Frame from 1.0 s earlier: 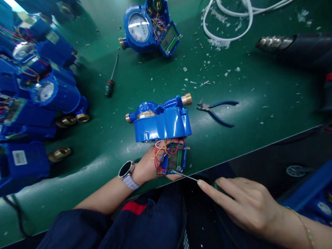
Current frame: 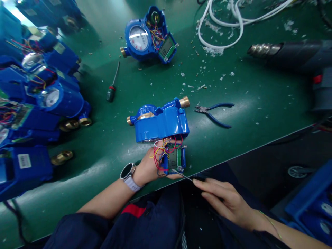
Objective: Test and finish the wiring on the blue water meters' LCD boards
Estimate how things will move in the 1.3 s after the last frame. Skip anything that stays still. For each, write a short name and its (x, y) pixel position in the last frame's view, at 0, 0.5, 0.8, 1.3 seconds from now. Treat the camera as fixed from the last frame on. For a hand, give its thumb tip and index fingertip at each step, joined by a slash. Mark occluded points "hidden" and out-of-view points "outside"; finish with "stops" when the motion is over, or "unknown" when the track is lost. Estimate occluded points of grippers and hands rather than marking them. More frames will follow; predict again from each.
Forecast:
thin screwdriver with green-black handle: (195, 181) (202, 182) stops
right hand: (206, 192)/(191, 182) (221, 190)/(198, 181) (229, 193)/(200, 183) (240, 199)/(200, 182)

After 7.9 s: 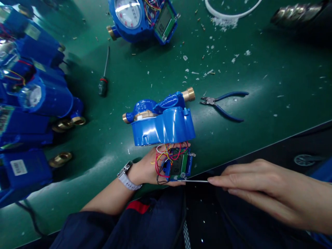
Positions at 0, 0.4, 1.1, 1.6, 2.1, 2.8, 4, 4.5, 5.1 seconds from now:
thin screwdriver with green-black handle: (209, 182) (207, 181) (200, 185) (198, 184) (204, 185) (210, 194) (206, 180) (205, 182) (206, 187)
left hand: (183, 191)/(189, 147) (182, 189)/(191, 152) (181, 188)/(186, 151) (184, 192)/(191, 152) (189, 186)/(191, 148) (190, 184)/(187, 147) (188, 191)/(191, 149) (189, 183)/(191, 149) (191, 183)/(190, 148)
right hand: (229, 187)/(201, 183) (225, 185)/(209, 193) (225, 186)/(199, 184) (218, 192)/(191, 188) (238, 192)/(197, 187) (253, 214)/(204, 191) (231, 180)/(207, 184) (231, 184)/(205, 189) (240, 194)/(200, 190)

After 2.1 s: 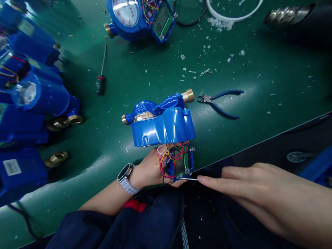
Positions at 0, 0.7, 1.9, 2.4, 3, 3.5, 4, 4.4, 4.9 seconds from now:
thin screwdriver with green-black handle: (202, 180) (208, 188) (205, 175) (203, 177) (204, 181) (208, 184) (211, 180) (211, 182) (207, 185)
left hand: (188, 181)/(189, 144) (188, 180)/(186, 143) (187, 187)/(189, 146) (187, 179)/(189, 146) (189, 179)/(189, 145) (190, 185)/(190, 146) (189, 184)/(192, 147) (174, 164)/(185, 147) (174, 166)/(185, 148)
right hand: (234, 185)/(195, 182) (249, 206)/(203, 185) (228, 174)/(205, 178) (228, 178)/(203, 183) (236, 187)/(198, 185) (225, 196)/(198, 182) (233, 185)/(205, 185) (244, 191)/(205, 183) (240, 191)/(202, 183)

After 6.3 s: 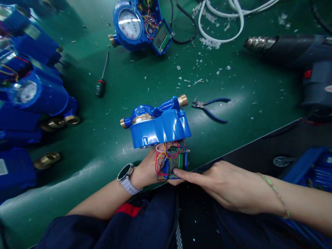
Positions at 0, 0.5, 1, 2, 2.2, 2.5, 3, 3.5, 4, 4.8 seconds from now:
LCD circuit board in blue holder: (175, 162) (176, 163) (176, 163) (175, 163) (175, 164) (175, 164) (177, 164) (179, 163) (180, 163) (182, 160)

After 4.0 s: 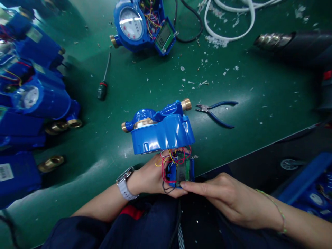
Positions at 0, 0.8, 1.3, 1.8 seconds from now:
LCD circuit board in blue holder: (183, 172) (185, 169) (185, 167) (186, 166)
left hand: (189, 194)/(193, 154) (191, 190)/(187, 147) (193, 187)/(188, 146) (196, 184)/(190, 148)
right hand: (204, 192)/(177, 185) (210, 192)/(183, 181) (208, 189)/(184, 179) (208, 189)/(188, 175)

